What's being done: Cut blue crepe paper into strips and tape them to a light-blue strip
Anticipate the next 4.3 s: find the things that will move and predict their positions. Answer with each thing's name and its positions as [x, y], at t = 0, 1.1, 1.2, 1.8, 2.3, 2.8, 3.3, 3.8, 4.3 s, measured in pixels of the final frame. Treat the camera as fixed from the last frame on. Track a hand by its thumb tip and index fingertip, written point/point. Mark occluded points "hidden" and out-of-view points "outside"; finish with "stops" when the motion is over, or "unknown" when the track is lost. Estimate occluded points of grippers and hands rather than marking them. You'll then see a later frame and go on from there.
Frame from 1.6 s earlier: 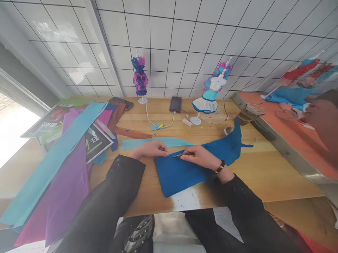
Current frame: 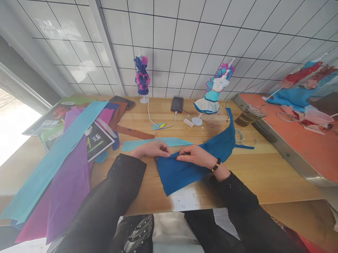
blue crepe paper sheet: [200, 168] [207, 152] [207, 152] [209, 154] [208, 156] [209, 156] stops
yellow and black thread snips: [184, 154] [185, 155] [185, 155] [180, 156] [178, 158] stops
right hand: [178, 159]/[180, 161] [178, 159]/[180, 161] [179, 159]/[180, 161] [174, 160]/[177, 163] [171, 161]/[175, 164] stops

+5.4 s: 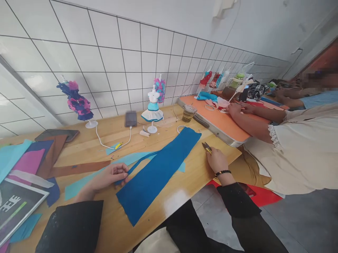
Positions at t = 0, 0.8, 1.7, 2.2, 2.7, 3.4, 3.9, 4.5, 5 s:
blue crepe paper sheet: [161, 170] [161, 170] [128, 169] hidden hidden outside stops
narrow dark-blue paper strip: [151, 155] [154, 153] [159, 154] [159, 154] [159, 154] [155, 156] [147, 168] [132, 193] [132, 193]
light-blue paper strip: [132, 158] [132, 158] [132, 158] [132, 158] [132, 158] [134, 156] [133, 158] [137, 155] [124, 154]
left hand: [130, 174]/[128, 174] [130, 175]/[129, 174] [128, 185]/[130, 172] unknown
right hand: [207, 151]/[210, 149] [194, 142]/[190, 142] [170, 172]/[163, 164] [162, 180]/[157, 179] [159, 179]/[154, 180] [161, 158]/[156, 156] [161, 164]/[157, 164] [162, 164]/[161, 162] [169, 144]/[167, 142]

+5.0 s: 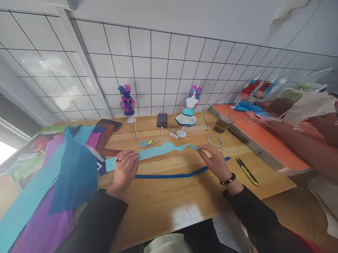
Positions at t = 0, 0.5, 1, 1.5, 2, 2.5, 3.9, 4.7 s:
narrow dark-blue paper strip: [185, 176] [185, 176] [185, 176] [179, 175] [175, 177] [177, 176] [181, 170] [196, 171]
light-blue paper strip: [161, 149] [178, 156] [178, 159] [180, 158] stops
left hand: [136, 161]/[140, 157] [138, 162]/[140, 154] [139, 163]/[139, 153] [142, 165]/[141, 152] [153, 179]/[154, 171] [154, 178]/[156, 176] [159, 181]/[157, 189] [155, 181]/[151, 189]
right hand: [203, 150]/[201, 148] [214, 149]/[211, 146] [219, 151]/[217, 148] [189, 173]/[185, 166] [182, 179]/[178, 177] [183, 178]/[180, 177] [186, 171]/[181, 169] [226, 164]/[222, 159]

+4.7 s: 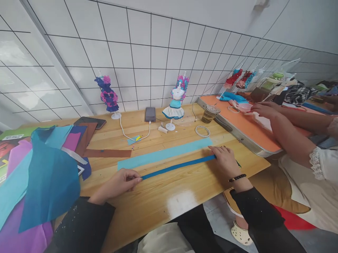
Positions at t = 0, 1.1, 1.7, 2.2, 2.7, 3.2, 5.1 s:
narrow dark-blue paper strip: [180, 166] [183, 168] [184, 164] [179, 154] [178, 152] [179, 154] [169, 156]
left hand: [143, 179]/[140, 186] [141, 179]/[139, 186] [140, 175]/[139, 178] [124, 163]/[128, 158] [117, 159]/[117, 158] [121, 162]/[124, 159] [123, 166]/[115, 176]
right hand: [213, 153]/[209, 148] [220, 156]/[216, 152] [228, 153]/[224, 147] [232, 151]/[231, 149] [239, 151]/[237, 151] [245, 152]/[247, 153] [213, 145]/[215, 143]

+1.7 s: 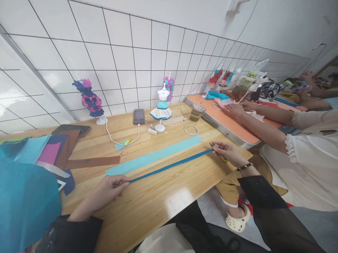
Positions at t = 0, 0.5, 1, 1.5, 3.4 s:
narrow dark-blue paper strip: [173, 165] [167, 155] [165, 154] [166, 156] [157, 159]
left hand: [130, 182]/[130, 185] [111, 172]/[115, 166] [102, 169]/[102, 168] [107, 170]/[110, 167] [111, 174]/[102, 186]
right hand: [215, 149]/[211, 143] [217, 147]/[217, 145] [223, 146]/[222, 147] [229, 147]/[231, 147] [202, 142]/[203, 140]

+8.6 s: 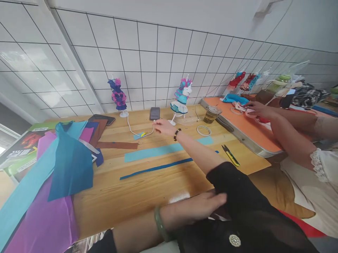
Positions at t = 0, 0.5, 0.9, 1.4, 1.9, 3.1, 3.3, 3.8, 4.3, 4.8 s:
mini mannequin in white and turquoise dress: [181, 101] [181, 101] [186, 102] [190, 102] [181, 105] [174, 102] stops
left hand: [228, 201]/[236, 205] [144, 146]/[145, 144] [144, 150]/[146, 150] stops
right hand: [154, 125]/[154, 125] [188, 118]/[186, 119] unknown

